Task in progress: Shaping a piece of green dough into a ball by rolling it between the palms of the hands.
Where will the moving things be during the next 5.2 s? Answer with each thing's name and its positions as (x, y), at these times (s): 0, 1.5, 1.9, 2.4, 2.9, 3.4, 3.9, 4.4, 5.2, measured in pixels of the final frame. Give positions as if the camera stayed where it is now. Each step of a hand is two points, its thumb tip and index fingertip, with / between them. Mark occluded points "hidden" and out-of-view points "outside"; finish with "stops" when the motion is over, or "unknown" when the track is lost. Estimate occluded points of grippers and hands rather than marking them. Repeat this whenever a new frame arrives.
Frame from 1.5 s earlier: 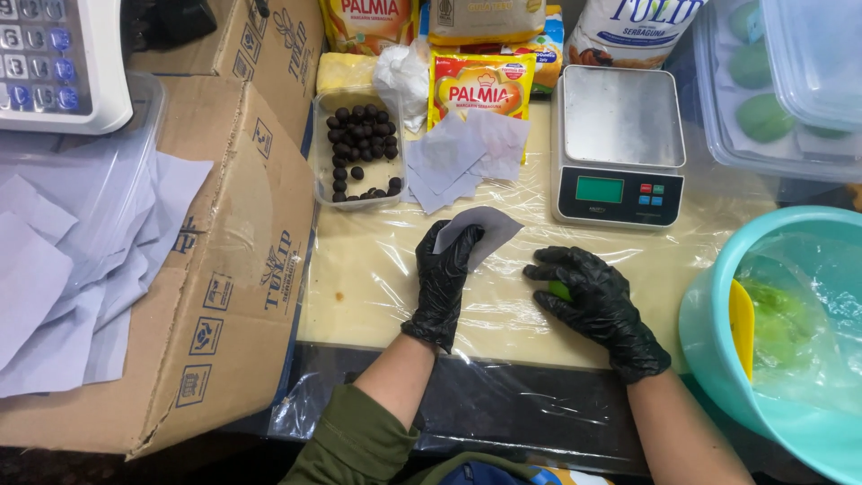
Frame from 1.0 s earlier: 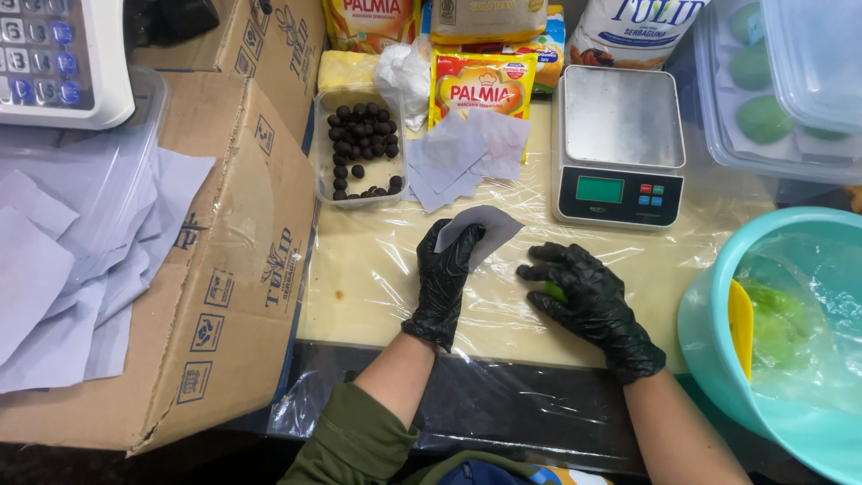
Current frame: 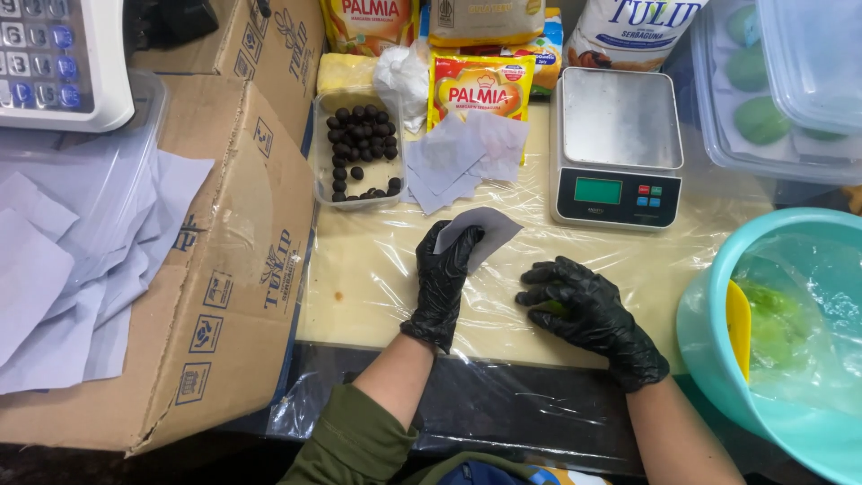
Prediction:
small green dough ball: (555, 307) (556, 288) (558, 286) (549, 300) (556, 310) (562, 299) (557, 287) (550, 298) (554, 291)
right hand: (528, 317)/(525, 300) (532, 299)/(525, 272) (532, 298)/(525, 267) (518, 311)/(512, 288) (528, 323)/(522, 305) (539, 309)/(536, 289) (529, 300)/(526, 270) (518, 318)/(511, 285) (524, 302)/(520, 278)

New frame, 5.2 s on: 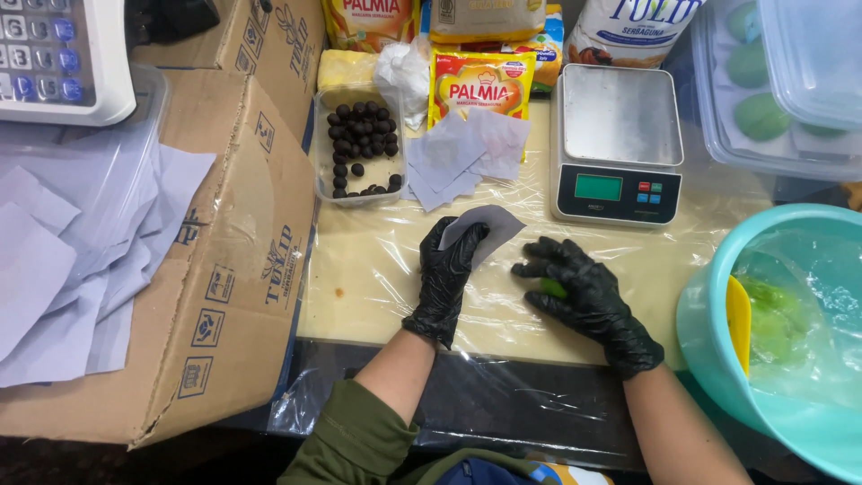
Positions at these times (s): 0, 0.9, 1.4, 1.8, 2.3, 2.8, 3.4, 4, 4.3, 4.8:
small green dough ball: (554, 287) (556, 289) (555, 300) (555, 293) (558, 302) (559, 305) (567, 300) (556, 286) (561, 287) (532, 306)
right hand: (524, 298)/(520, 274) (529, 300)/(518, 275) (525, 311)/(518, 295) (525, 303)/(517, 280) (527, 312)/(521, 295) (528, 318)/(521, 300) (543, 317)/(537, 292) (525, 295)/(519, 271) (539, 298)/(533, 271) (501, 313)/(497, 292)

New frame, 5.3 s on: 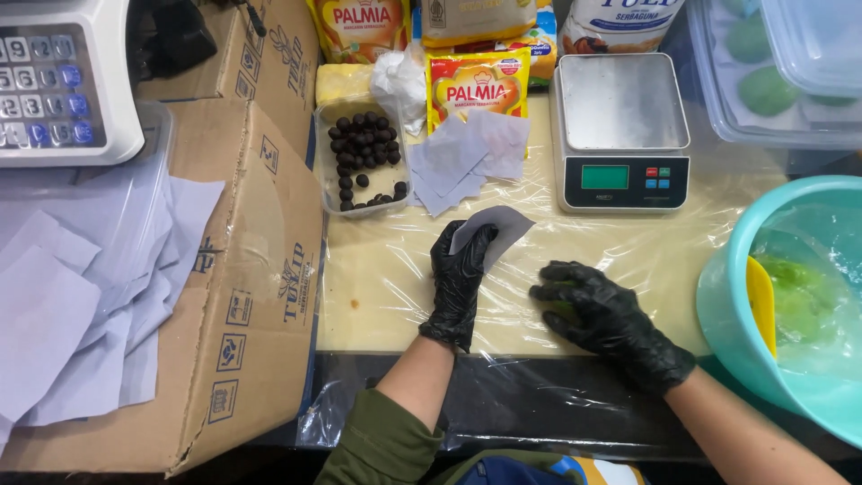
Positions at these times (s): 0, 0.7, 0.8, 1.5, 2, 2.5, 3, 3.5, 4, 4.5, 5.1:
small green dough ball: (563, 310) (548, 285) (551, 283) (570, 274) (563, 277) (558, 271) (563, 269) (563, 269) (560, 272) (566, 275) (564, 298)
right hand: (538, 317)/(532, 293) (520, 290)/(518, 268) (517, 313)/(510, 292) (549, 285)/(547, 253) (541, 286)/(539, 259) (531, 280)/(533, 252) (539, 280)/(540, 250) (540, 277)/(541, 252) (535, 278)/(535, 252) (542, 285)/(543, 258) (541, 313)/(531, 289)

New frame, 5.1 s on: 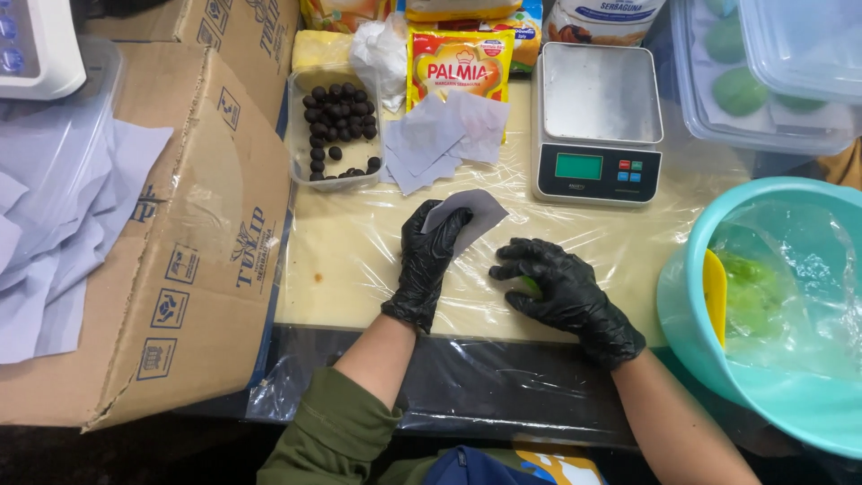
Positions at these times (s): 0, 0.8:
small green dough ball: (529, 284) (544, 267)
right hand: (506, 298)/(498, 274) (524, 298)/(529, 228)

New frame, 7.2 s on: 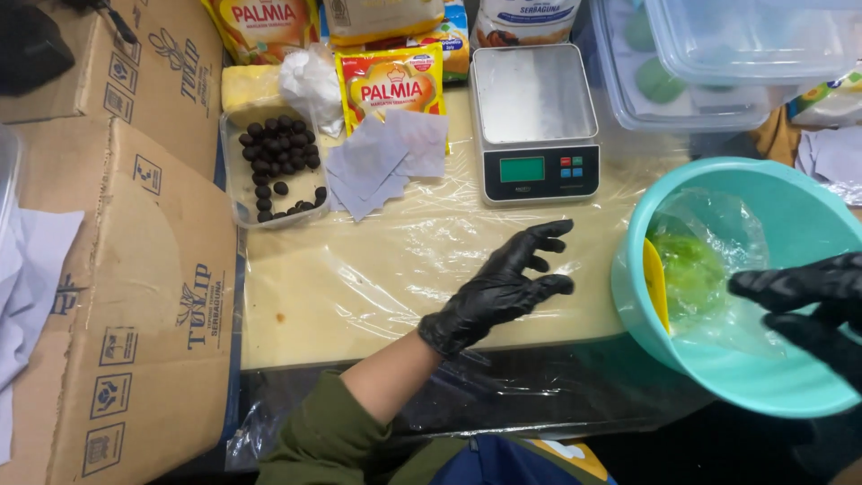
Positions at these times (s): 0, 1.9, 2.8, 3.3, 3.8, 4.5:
teal plastic bowl: (750, 286) (623, 357) (636, 338) stops
large green dough lump: (691, 275) (691, 275) (582, 330) (601, 334) (624, 339) (618, 318)
clear plastic sheet: (715, 269) (675, 305) (670, 266) stops
left hand: (570, 286)/(571, 224) (590, 300)/(593, 245) (634, 279)/(646, 226) (607, 354)/(614, 276) (608, 369)/(608, 275) (628, 383)/(616, 243)
right hand: (771, 322)/(761, 290) outside/(664, 454) (568, 383)/(543, 343) (588, 358)/(555, 311) (621, 368)/(621, 313) (609, 363)/(614, 273)

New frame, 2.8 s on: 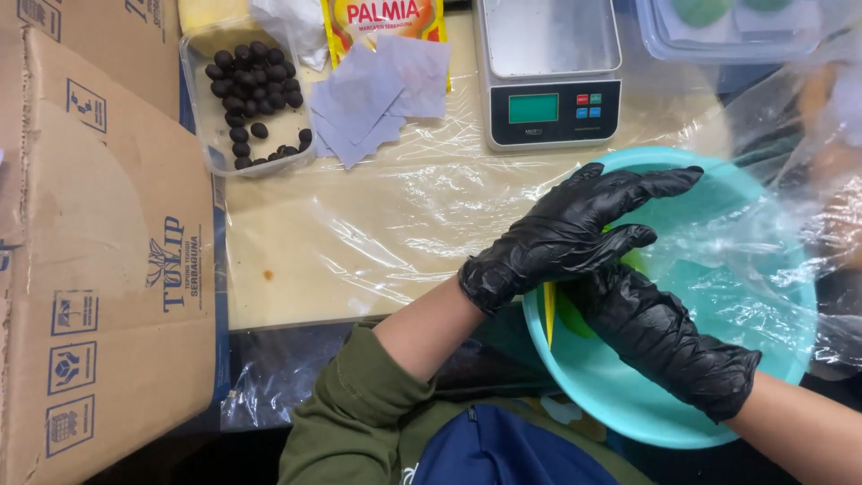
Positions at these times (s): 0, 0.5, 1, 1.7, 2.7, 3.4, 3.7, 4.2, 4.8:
large green dough lump: (595, 286) (618, 290) (644, 296) (642, 274) (615, 246) (622, 246) (627, 251) (599, 250) (600, 230)
left hand: (664, 230)/(683, 170) (633, 313)/(647, 227) (635, 330)/(639, 225) (650, 342)/(651, 189) (636, 262)/(637, 194) (661, 311)/(659, 175) (654, 301)/(655, 189) (634, 288)/(611, 205) (637, 300)/(599, 178)
right hand: (576, 340)/(553, 299) (597, 313)/(566, 266) (633, 324)/(637, 268) (627, 321)/(640, 224) (588, 315)/(598, 228) (601, 285)/(603, 225) (604, 294)/(602, 239) (590, 291)/(593, 234) (677, 276)/(674, 189)

